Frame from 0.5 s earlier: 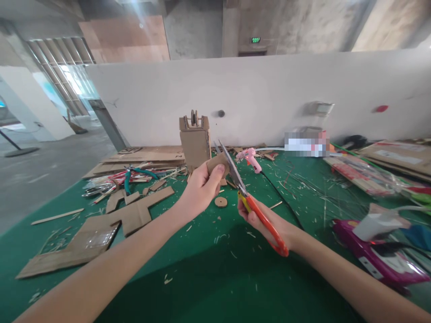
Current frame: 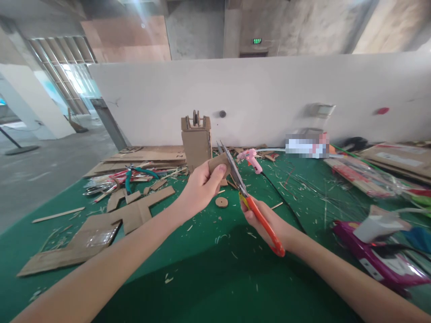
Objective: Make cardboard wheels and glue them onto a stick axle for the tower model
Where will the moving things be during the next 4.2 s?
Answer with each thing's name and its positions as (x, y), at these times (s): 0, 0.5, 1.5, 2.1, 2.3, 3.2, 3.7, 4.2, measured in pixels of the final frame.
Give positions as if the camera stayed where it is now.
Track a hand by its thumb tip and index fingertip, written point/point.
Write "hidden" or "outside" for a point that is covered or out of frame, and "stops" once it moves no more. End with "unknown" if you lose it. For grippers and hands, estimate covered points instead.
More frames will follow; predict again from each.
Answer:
left hand: (228, 165)/(223, 178) (230, 167)/(224, 180) (231, 167)/(222, 180) (231, 168)/(225, 180) (231, 168)/(221, 182) (230, 167)/(221, 184) stops

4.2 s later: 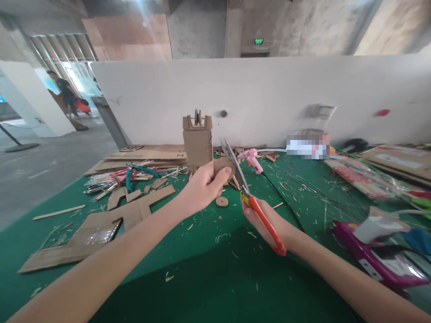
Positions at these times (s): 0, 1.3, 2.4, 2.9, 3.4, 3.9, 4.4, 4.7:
scissors with orange and yellow handles: (249, 196) (250, 196) (249, 196) (248, 197) (248, 196) (248, 197) (247, 195) (256, 185)
left hand: (233, 170)/(221, 185) (230, 174)/(220, 184) (228, 172)/(220, 182) (229, 174)/(224, 184) (228, 171)/(221, 182) (229, 175)/(221, 185) (229, 172)/(217, 182) (229, 173)/(228, 170)
right hand: (241, 208)/(250, 217) (247, 216)/(242, 214) (248, 220)/(244, 218) (242, 214)/(250, 220) (251, 215)/(244, 218) (244, 214)/(252, 223) (243, 209)/(251, 216) (252, 193)/(253, 206)

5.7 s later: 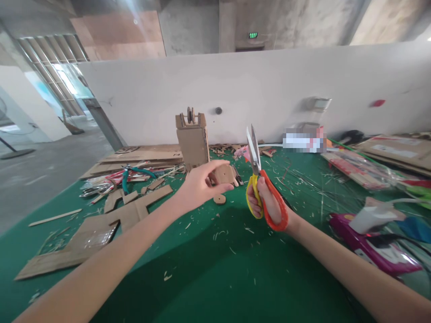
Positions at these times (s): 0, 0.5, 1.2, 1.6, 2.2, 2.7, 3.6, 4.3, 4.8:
larger cardboard disc: (224, 174) (246, 203) stops
small cardboard rectangle: hidden (219, 179) (219, 179) (224, 179) (235, 185) (235, 190) (248, 205) (240, 207) (225, 198)
left hand: (237, 187)/(233, 164) (205, 197)/(202, 190) (170, 184)/(167, 184) (218, 183)/(219, 181) (232, 186)/(238, 184) (235, 200)/(239, 187) (246, 208)/(251, 208) (240, 214)/(248, 198) (231, 214)/(224, 196)

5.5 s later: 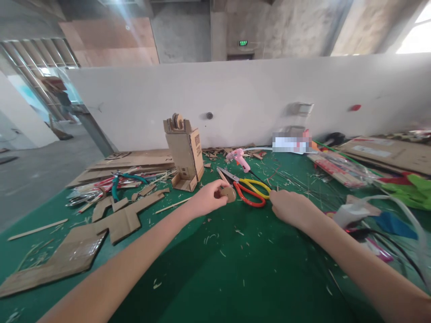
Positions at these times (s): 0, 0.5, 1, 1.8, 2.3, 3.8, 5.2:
larger cardboard disc: (228, 194) (221, 182) (219, 184) (219, 183) (218, 183) (220, 182) (223, 186)
short thin wooden stick: (277, 191) (275, 200) (274, 210) (231, 194) stops
left hand: (228, 199)/(229, 193) (224, 186)/(223, 176) (221, 185)/(223, 176) (223, 188)/(226, 180) (221, 185)/(224, 183) (221, 185)/(223, 183) (220, 192)/(225, 189)
right hand: (277, 205)/(275, 205) (283, 206)/(279, 202) (288, 219)/(288, 225) (243, 206)/(241, 205) (239, 206)/(236, 201) (239, 208)/(234, 201) (236, 198)/(231, 204)

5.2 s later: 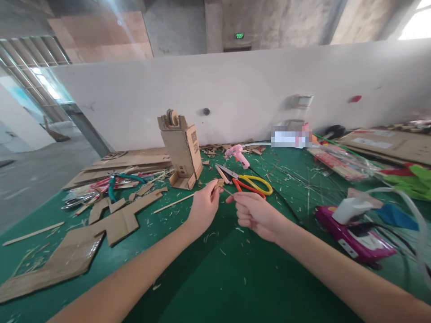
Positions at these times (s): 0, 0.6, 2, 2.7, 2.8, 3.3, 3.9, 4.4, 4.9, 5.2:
larger cardboard disc: (220, 184) (225, 187) (225, 183) (241, 170) (241, 170) (228, 179) (232, 179) (229, 182) (233, 186) (234, 189)
small cardboard rectangle: (206, 202) (206, 202) (206, 202) (206, 202) (207, 199) (211, 178) (205, 178) (208, 174) (218, 177) (221, 178)
short thin wooden stick: (228, 192) (228, 192) (229, 188) (244, 176) (244, 176) (234, 182) (237, 182) (235, 185) (231, 184) (229, 186)
left hand: (219, 189)/(223, 187) (223, 191)/(228, 187) (227, 189)/(228, 184) (205, 185)/(212, 165) (208, 200)/(216, 182) (207, 173)/(213, 170) (210, 176)/(210, 168) (217, 179)/(215, 169) (219, 181)/(223, 169) (221, 184)/(224, 167)
right hand: (235, 196)/(230, 202) (234, 197)/(229, 204) (230, 196)/(227, 194) (246, 182)/(246, 179) (247, 181)/(248, 178) (242, 189)/(237, 187) (246, 188)/(240, 187) (243, 192)/(236, 191) (239, 192)/(235, 198) (236, 193)/(236, 203)

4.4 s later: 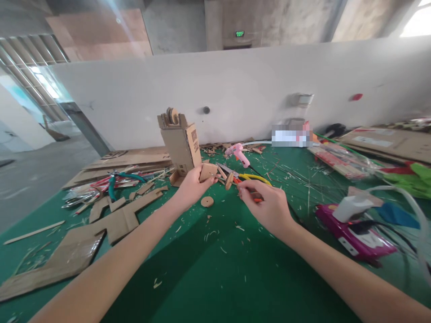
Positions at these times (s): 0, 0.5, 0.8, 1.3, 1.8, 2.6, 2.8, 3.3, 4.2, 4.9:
larger cardboard disc: (230, 180) (234, 185) (234, 187) (236, 189) (235, 191) (234, 193) (231, 195) (230, 193) (228, 188) (231, 189)
small cardboard rectangle: (209, 172) (218, 175) (221, 176) (222, 179) (223, 180) (221, 186) (226, 191) (228, 189) (225, 184) (230, 183)
short thin wooden stick: (235, 184) (232, 183) (230, 185) (229, 186) (228, 189) (228, 193) hidden hidden hidden hidden
left hand: (217, 178)/(216, 168) (220, 180)/(224, 167) (221, 183)/(224, 166) (227, 198)/(225, 171) (237, 194)/(227, 174) (236, 192)/(226, 181) (235, 193)/(231, 184) (234, 195)/(235, 186) (222, 179)/(229, 182) (231, 185)/(233, 182)
right hand: (244, 190)/(237, 189) (240, 191)/(235, 196) (236, 191)/(236, 201) (241, 193)/(242, 203) (235, 194)/(240, 199) (237, 199)/(238, 209) (237, 201)/(236, 210) (236, 201)/(234, 209) (232, 192)/(231, 190) (237, 187)/(237, 189)

